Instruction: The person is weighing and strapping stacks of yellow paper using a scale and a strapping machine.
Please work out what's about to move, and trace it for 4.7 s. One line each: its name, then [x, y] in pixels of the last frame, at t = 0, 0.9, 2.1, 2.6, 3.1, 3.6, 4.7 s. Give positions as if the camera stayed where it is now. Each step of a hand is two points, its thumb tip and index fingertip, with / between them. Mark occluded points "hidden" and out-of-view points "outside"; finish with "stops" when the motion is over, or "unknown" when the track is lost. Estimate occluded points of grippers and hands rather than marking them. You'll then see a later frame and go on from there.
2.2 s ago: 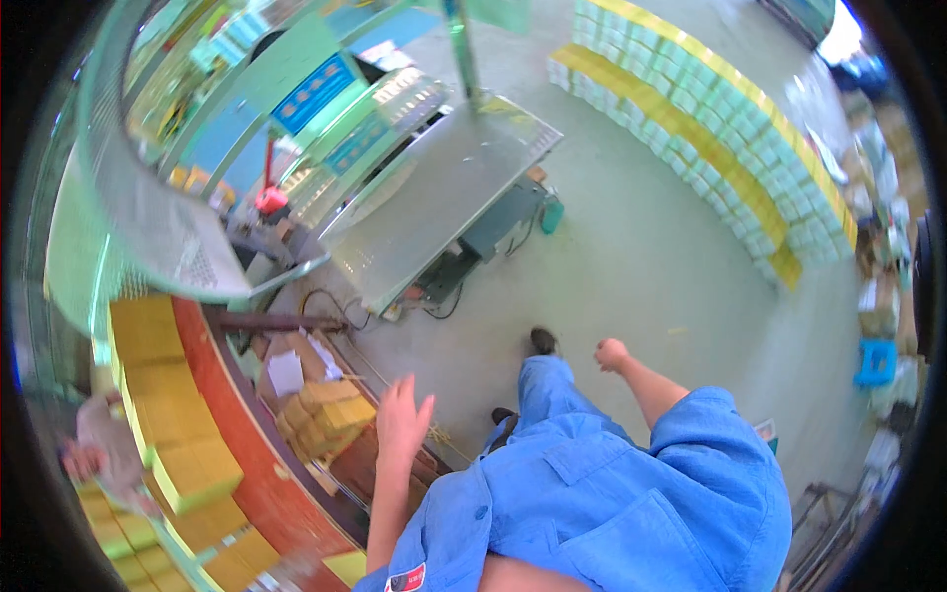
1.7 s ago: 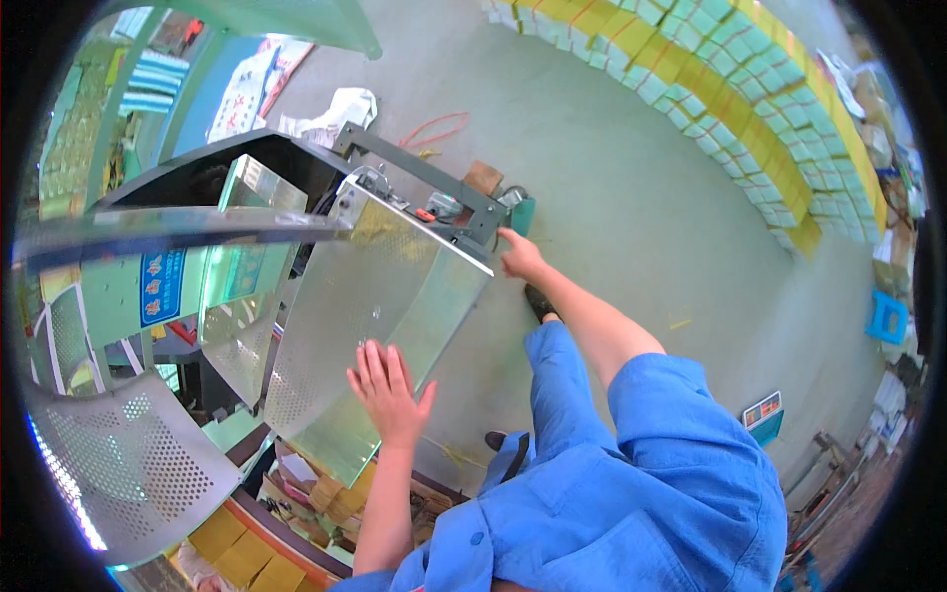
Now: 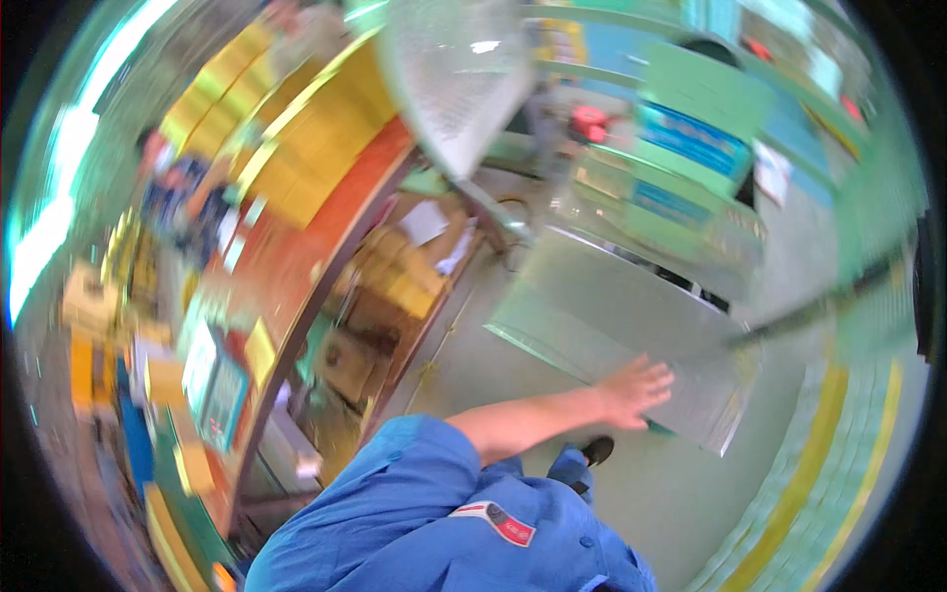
white paper sheet: hidden hidden [460, 246] [429, 243] [387, 322] [376, 340] [245, 178]
white paper sheet: hidden hidden hidden [437, 229] [437, 229] [451, 228] [297, 261]
left hand: [640, 425]/[673, 392] [297, 382]/[279, 363] [300, 305]/[290, 290] [397, 281]/[397, 271] [372, 320]/[372, 329] [362, 342]/[368, 348] [229, 188]/[220, 182]
right hand: [579, 528]/[581, 525] [410, 384]/[413, 382] [455, 247]/[458, 253] [436, 272]/[437, 271] [450, 239]/[464, 244] [458, 246]/[463, 251] [339, 245]/[337, 247]

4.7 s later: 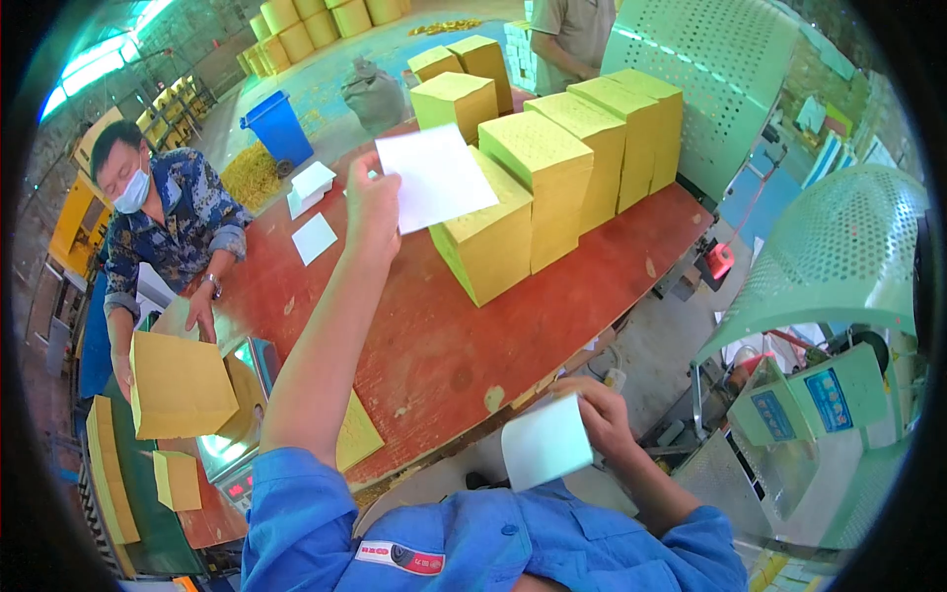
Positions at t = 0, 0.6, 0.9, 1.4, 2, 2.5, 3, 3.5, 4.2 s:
stack of yellow paper: [485, 240] [485, 240] [485, 240] [485, 240] [507, 278] [529, 376] [576, 428] [714, 524] [705, 521]
white paper sheet: [435, 178] [462, 196] [468, 200] [457, 198] [476, 268] [513, 362] hidden hidden hidden
white paper sheet: [545, 443] [510, 334] [513, 338] [553, 342] [541, 356] [592, 442] [647, 538] [753, 577] [735, 565]
left hand: [398, 178]/[375, 147] [433, 194]/[424, 170] [441, 200]/[431, 177] [430, 153]/[407, 134] [482, 226]/[470, 205] [514, 326]/[531, 274] [555, 413]/[562, 384] [717, 507]/[714, 483] [691, 484]/[692, 487]
right hand: [572, 400]/[562, 397] [542, 337]/[537, 334] [543, 341]/[537, 337] [561, 323]/[551, 319] [562, 346]/[552, 345] [560, 420]/[545, 426] [657, 514]/[654, 510] [741, 572]/[739, 567] [722, 556]/[718, 550]

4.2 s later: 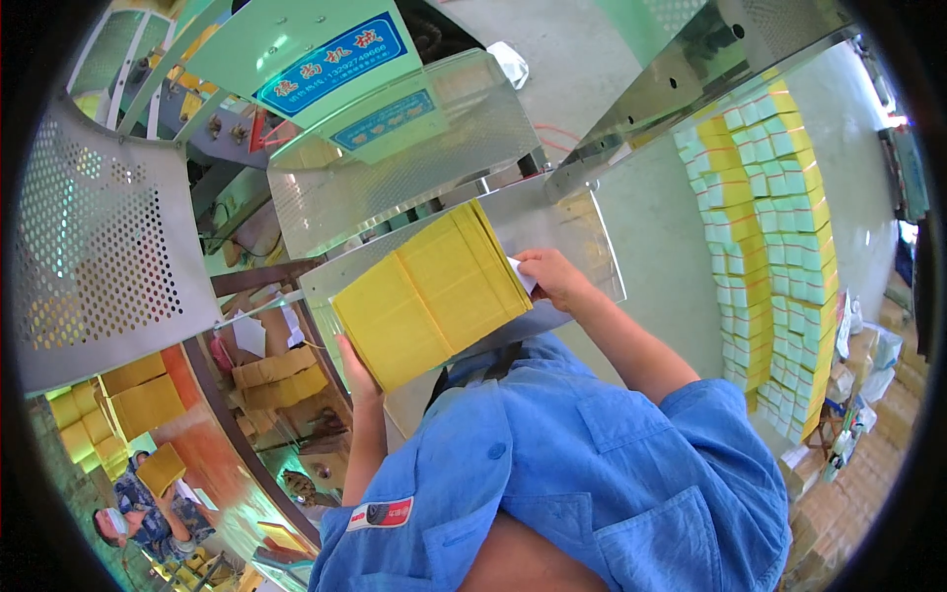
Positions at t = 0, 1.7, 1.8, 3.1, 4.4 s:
stack of yellow paper: [429, 296] [425, 303] [426, 303] [460, 227] [452, 250]
white paper sheet: [522, 275] [481, 244] [481, 245] hidden hidden
left hand: [341, 335]/[364, 316] [349, 337]/[367, 322] [352, 336]/[370, 323] [419, 271]/[418, 240] [364, 276]/[398, 267]
right hand: [519, 268]/[508, 267] [501, 268]/[489, 260] [500, 266]/[489, 261] [506, 256]/[494, 188] [520, 217]/[540, 215]

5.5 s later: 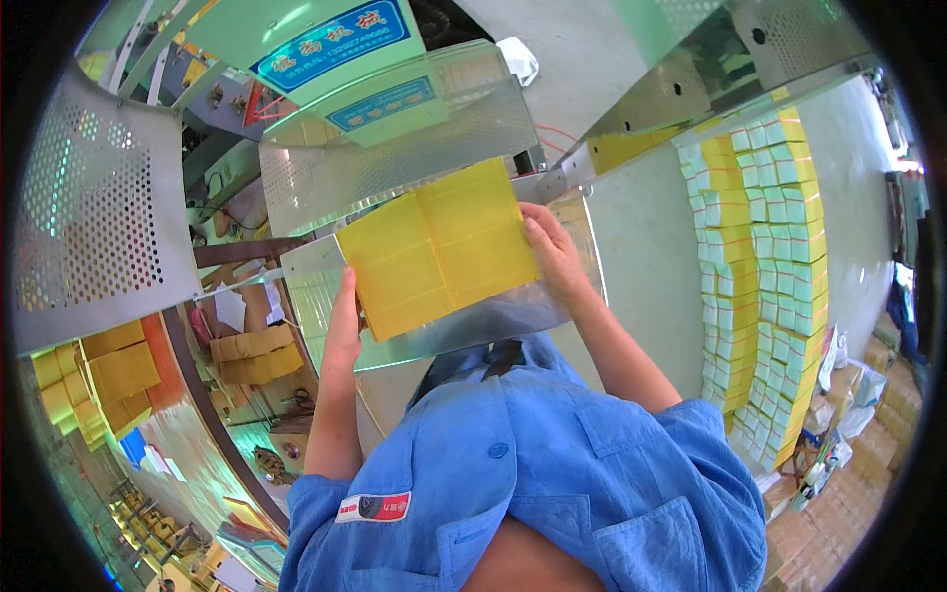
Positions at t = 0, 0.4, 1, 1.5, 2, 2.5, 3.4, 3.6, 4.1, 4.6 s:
stack of yellow paper: [438, 249] [432, 250] [444, 249] [445, 190] [438, 184] [449, 181] [437, 194] [412, 234] [418, 250] [419, 248]
left hand: [344, 270]/[372, 267] [334, 276]/[364, 269] [351, 291]/[378, 266] [357, 209]/[376, 188] [359, 205]/[380, 192] [369, 202]/[390, 189] [362, 226]/[386, 206] [346, 281]/[358, 261] [343, 280]/[354, 284] [340, 282]/[354, 276]
right hand: [525, 224]/[513, 211] [526, 225]/[509, 210] [528, 211]/[515, 195] [517, 164]/[512, 138] [507, 154]/[499, 133] [515, 156]/[509, 135] [503, 158]/[493, 138] [486, 189]/[467, 172] [484, 213]/[477, 188] [513, 216]/[498, 212]

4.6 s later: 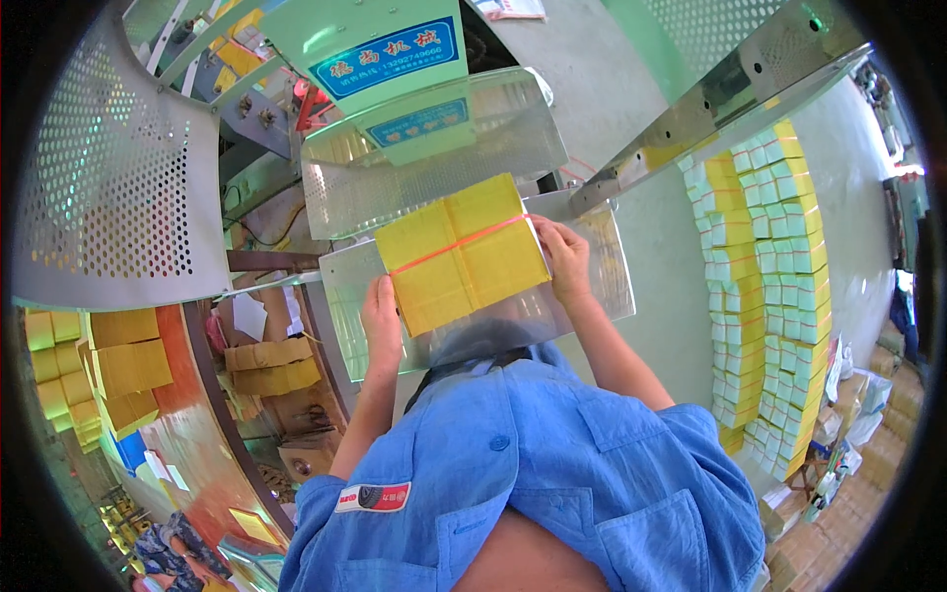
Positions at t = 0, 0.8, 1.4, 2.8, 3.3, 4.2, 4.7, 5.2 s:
stack of yellow paper: [462, 253] [463, 252] [474, 264] [723, 425] [772, 445] [733, 475] [726, 434] [729, 429]
left hand: [384, 282]/[396, 279] [371, 249]/[403, 247] [433, 291]/[416, 236] [763, 381]/[759, 364] [801, 451]/[796, 443] [736, 462]/[732, 464] [719, 431]/[711, 435] [726, 429]/[717, 429]
right hand: [550, 225]/[535, 221] [530, 206]/[522, 206] [524, 226]/[534, 174] [733, 455]/[733, 436] [763, 466]/[763, 453] [752, 470]/[742, 469] [748, 426]/[740, 426] [741, 434]/[734, 433]

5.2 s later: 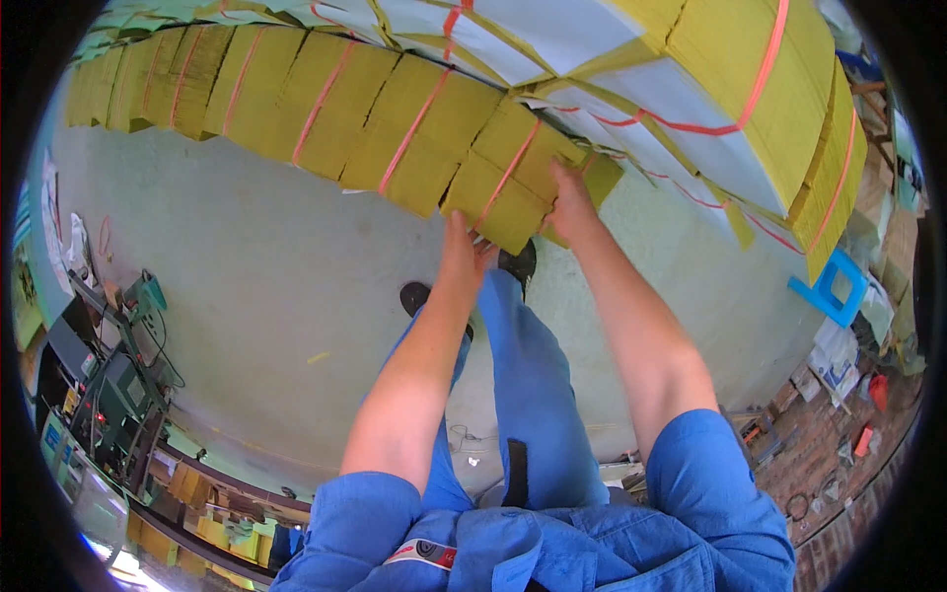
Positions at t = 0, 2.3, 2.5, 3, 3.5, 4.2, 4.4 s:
white paper sheet: hidden [157, 490] [157, 490] [157, 490] [152, 487] [175, 516] [177, 518]
left hand: [455, 208]/[466, 209] [287, 536]/[292, 527] [240, 559]/[244, 550] [207, 538]/[209, 531] [189, 520]/[192, 514] stops
right hand: [552, 160]/[550, 162] [188, 472]/[191, 464] [186, 494]/[188, 489] [158, 465]/[157, 457] stops

